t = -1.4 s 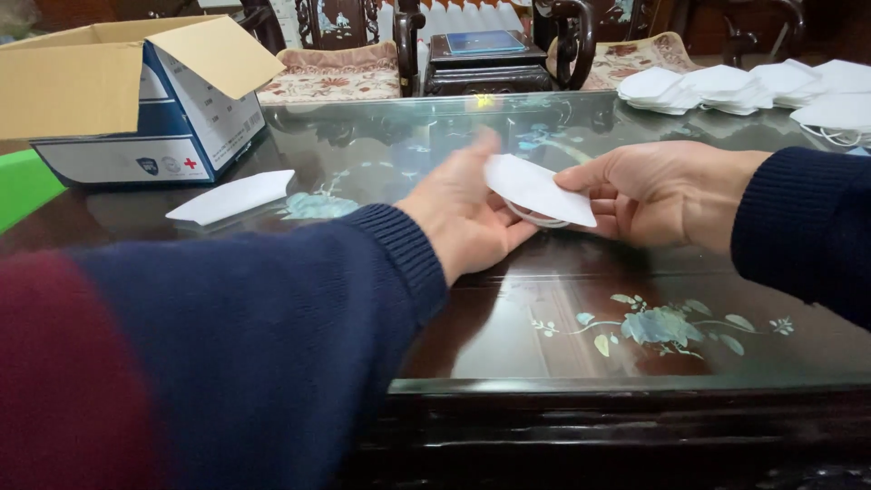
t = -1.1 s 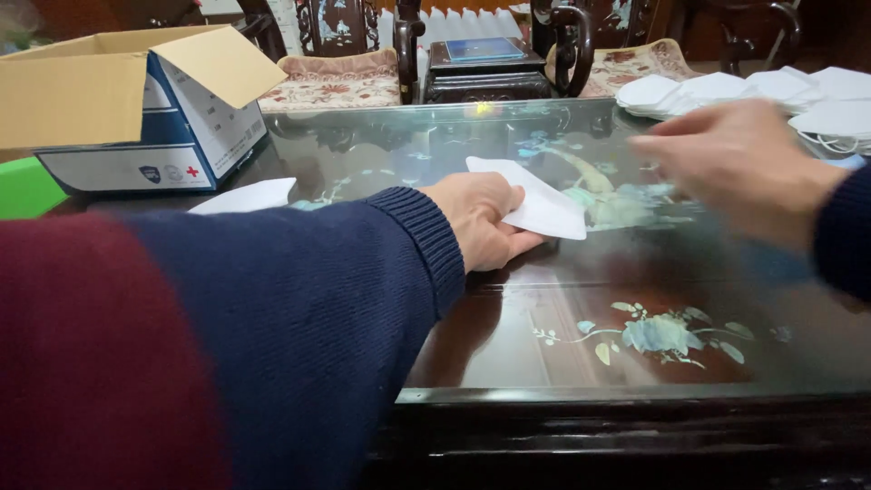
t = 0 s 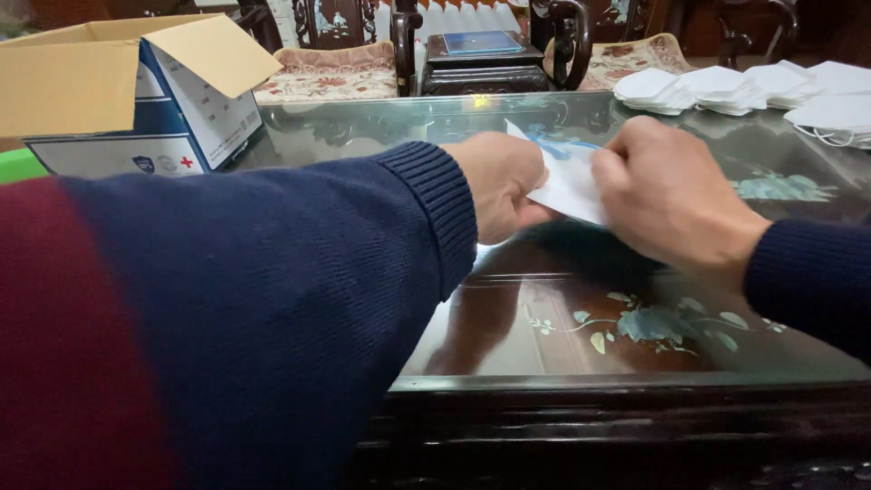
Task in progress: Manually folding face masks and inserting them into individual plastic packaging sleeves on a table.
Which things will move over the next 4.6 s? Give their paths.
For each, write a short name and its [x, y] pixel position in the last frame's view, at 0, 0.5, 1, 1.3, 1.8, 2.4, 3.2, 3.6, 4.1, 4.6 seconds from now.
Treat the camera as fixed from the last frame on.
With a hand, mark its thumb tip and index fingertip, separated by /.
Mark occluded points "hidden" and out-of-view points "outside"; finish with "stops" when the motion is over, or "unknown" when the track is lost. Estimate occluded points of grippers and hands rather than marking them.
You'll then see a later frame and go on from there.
white folded face mask: [561, 182] [543, 196] hidden hidden hidden hidden hidden hidden hidden hidden
white folded face mask: [242, 189] [242, 189] [242, 189] [242, 189] [242, 189] [249, 171] [259, 150] [530, 140] [543, 146] [534, 150]
blue and white plastic mask pouch: [574, 150] [592, 210] [597, 214] [594, 214] [564, 207] [778, 190] [777, 192] [770, 179] [756, 150] [756, 150]
left hand: [549, 203]/[523, 192] [550, 160]/[566, 159] [551, 205]/[543, 219] [544, 228]/[541, 224] [455, 190]/[475, 203] [402, 154]/[429, 152] [244, 169]/[230, 163] [502, 159]/[492, 165] [520, 162]/[520, 175] [518, 190]/[529, 192]
right hand: [602, 153]/[607, 191] [598, 156]/[594, 171] [598, 173]/[596, 149] [593, 181]/[579, 160] [571, 191]/[593, 223] [806, 178]/[807, 157] [804, 178]/[813, 159] unknown

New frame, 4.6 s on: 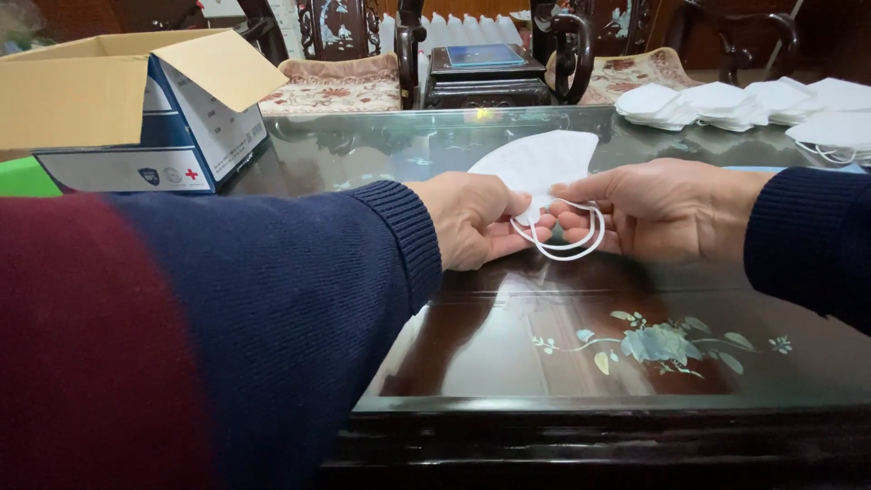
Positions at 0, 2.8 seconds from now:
white folded face mask: [539, 166] [527, 204]
blue and white plastic mask pouch: [762, 170] [688, 229]
right hand: [555, 195]/[546, 212] [548, 176]/[555, 199]

